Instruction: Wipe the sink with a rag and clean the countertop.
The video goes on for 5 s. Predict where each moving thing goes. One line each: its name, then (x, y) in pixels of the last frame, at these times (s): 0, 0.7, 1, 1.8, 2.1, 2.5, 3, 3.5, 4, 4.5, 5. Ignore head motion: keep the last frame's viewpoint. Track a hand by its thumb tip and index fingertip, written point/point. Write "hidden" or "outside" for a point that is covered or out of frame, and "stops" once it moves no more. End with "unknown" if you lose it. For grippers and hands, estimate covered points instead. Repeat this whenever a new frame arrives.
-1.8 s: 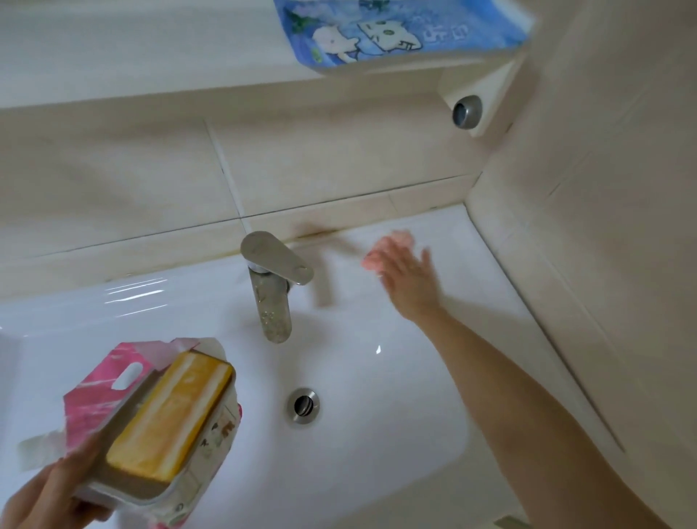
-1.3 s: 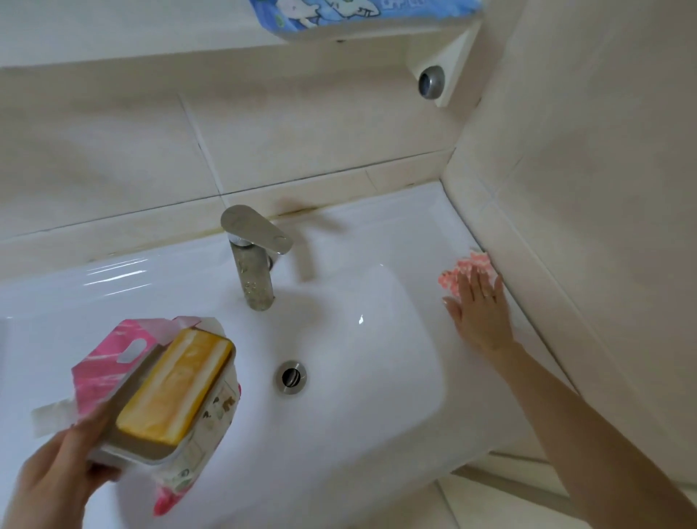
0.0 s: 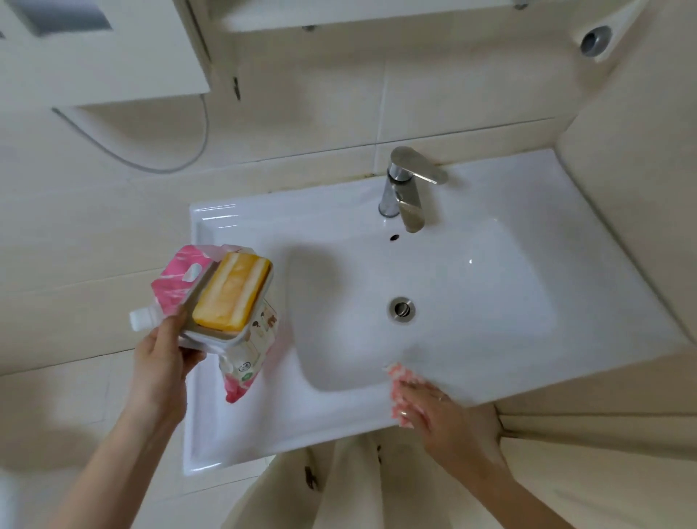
pink rag: (404, 394) (197, 414) (210, 299) (335, 221) (363, 219) (377, 235) (394, 236) (422, 159) (392, 223) (385, 205) (394, 215)
gray soap dish with yellow soap: (228, 299) (125, 307) (114, 297) (175, 310) (187, 308) (220, 302) (232, 302) (251, 300) (253, 297) (251, 297) (259, 295)
pink and white detergent pouch: (205, 310) (99, 321) (87, 307) (144, 312) (158, 310) (193, 305) (205, 305) (225, 305) (228, 303) (226, 303) (235, 300)
left hand: (181, 309)/(198, 320) (68, 327)/(88, 331) (52, 317)/(76, 319) (119, 320)/(133, 324) (137, 318)/(149, 323) (167, 310)/(189, 314) (181, 313)/(202, 317) (203, 311)/(221, 318) (206, 310)/(225, 317) (204, 311)/(224, 317) (212, 307)/(231, 315)
right hand: (402, 403)/(390, 386) (192, 419)/(204, 388) (209, 318)/(203, 280) (331, 233)/(338, 207) (352, 223)/(370, 195) (395, 253)/(389, 226) (390, 239)/(405, 222) (413, 176)/(415, 182) (395, 229)/(389, 220) (373, 197)/(385, 204) (430, 174)/(404, 201)

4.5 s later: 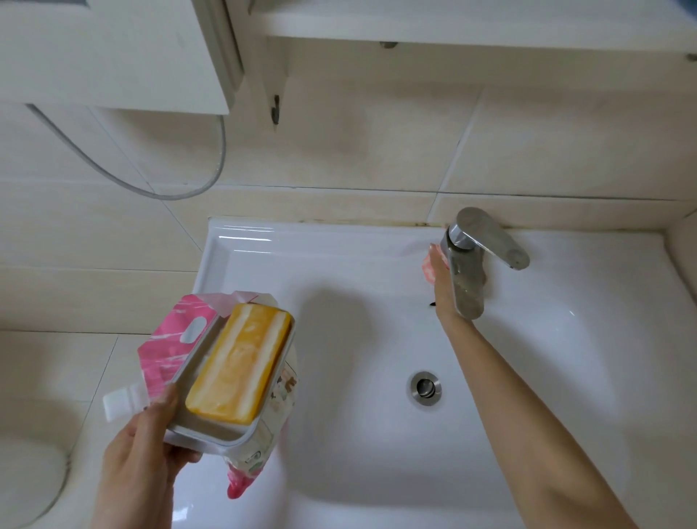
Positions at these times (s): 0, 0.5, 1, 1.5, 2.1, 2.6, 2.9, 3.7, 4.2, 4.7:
pink rag: (431, 264) (441, 281) (434, 272) (531, 229) (504, 257) (454, 271) (447, 257) (519, 272) (485, 290) (448, 463)
gray soap dish with yellow soap: (235, 372) (247, 369) (261, 379) (259, 385) (265, 394) (250, 396) (249, 390) (250, 404) (263, 397) (268, 388)
pink and white detergent pouch: (200, 376) (214, 374) (229, 383) (224, 389) (229, 406) (212, 412) (212, 408) (213, 420) (225, 413) (230, 400)
chrome faucet handle: (491, 237) (491, 237) (491, 237) (491, 237) (491, 237) (491, 237) (491, 237) (487, 237) (474, 239) (473, 240)
left hand: (169, 384)/(192, 398) (180, 380)/(202, 396) (200, 390)/(221, 405) (196, 397)/(216, 415) (193, 410)/(224, 425) (176, 413)/(207, 428) (176, 407)/(205, 425) (177, 416)/(208, 445) (197, 403)/(231, 422) (204, 391)/(237, 413)
right hand: (418, 252)/(431, 261) (498, 242)/(457, 266) (440, 258)/(429, 264) (530, 215)/(520, 218) (516, 300)/(491, 258) (425, 318)/(437, 281) (451, 285)/(440, 253) (529, 282)/(511, 280) (484, 294)/(469, 280) (444, 462)/(452, 452)

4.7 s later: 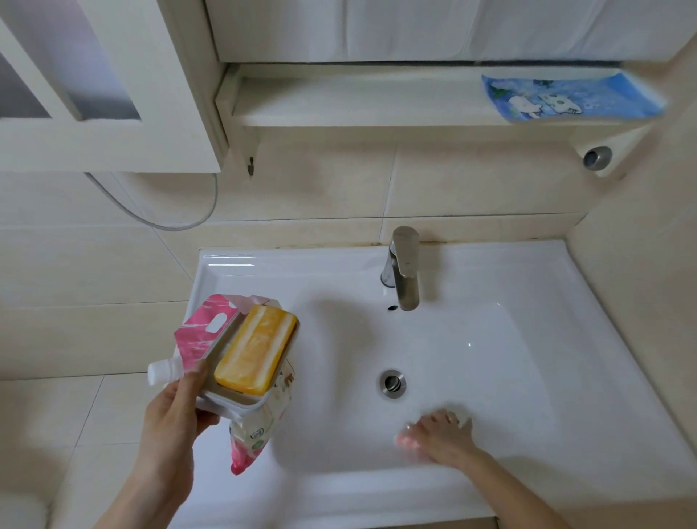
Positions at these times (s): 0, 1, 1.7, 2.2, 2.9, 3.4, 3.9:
pink rag: (411, 442) (472, 323) (437, 424) (399, 385) (409, 372) (415, 362) (465, 351)
gray soap dish with yellow soap: (251, 358) (253, 360) (278, 349) (275, 351) (261, 358) (269, 355) (285, 359)
pink and white detergent pouch: (223, 366) (228, 363) (255, 354) (252, 359) (236, 366) (245, 364) (262, 366)
left hand: (204, 360)/(228, 376) (207, 361)/(221, 374) (232, 351)/(254, 362) (229, 354)/(252, 372) (211, 361)/(234, 386) (221, 358)/(244, 375) (241, 357)/(261, 375)
right hand: (406, 439)/(415, 434) (492, 330)/(491, 327) (428, 426)/(438, 418) (397, 389)/(385, 386) (389, 360)/(384, 362) (410, 351)/(406, 359) (469, 348)/(471, 356)

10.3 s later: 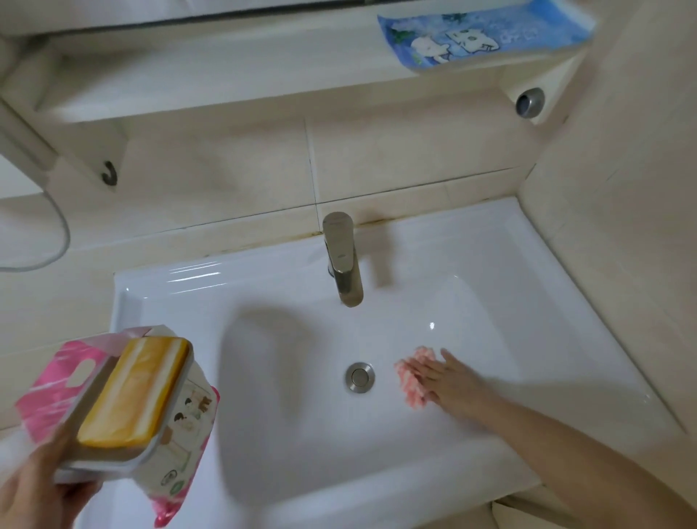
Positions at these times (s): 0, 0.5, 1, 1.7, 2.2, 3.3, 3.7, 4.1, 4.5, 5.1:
pink rag: hidden hidden (468, 419) (340, 470) (443, 405) (361, 111) (355, 115) (175, 69) (169, 38) outside
gray soap dish with yellow soap: hidden hidden (120, 418) (110, 441) (128, 452) outside outside hidden hidden hidden
pink and white detergent pouch: hidden hidden (114, 421) (120, 428) (163, 416) (179, 225) (64, 45) outside outside outside

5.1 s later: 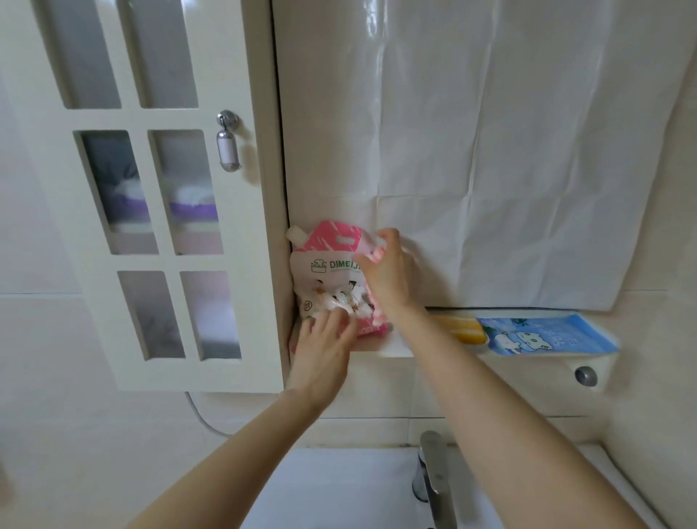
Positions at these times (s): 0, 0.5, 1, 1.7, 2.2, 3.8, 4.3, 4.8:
pink rag: (376, 257) (389, 243) (399, 307) outside outside hidden hidden hidden
pink and white detergent pouch: (335, 284) (348, 266) (353, 271) stops
left hand: (336, 349)/(351, 330) (360, 334)/(357, 309) (361, 332)/(370, 325) outside outside outside unknown
right hand: (359, 252)/(376, 243) (388, 211)/(392, 220) (393, 273)/(400, 275) outside outside outside outside outside

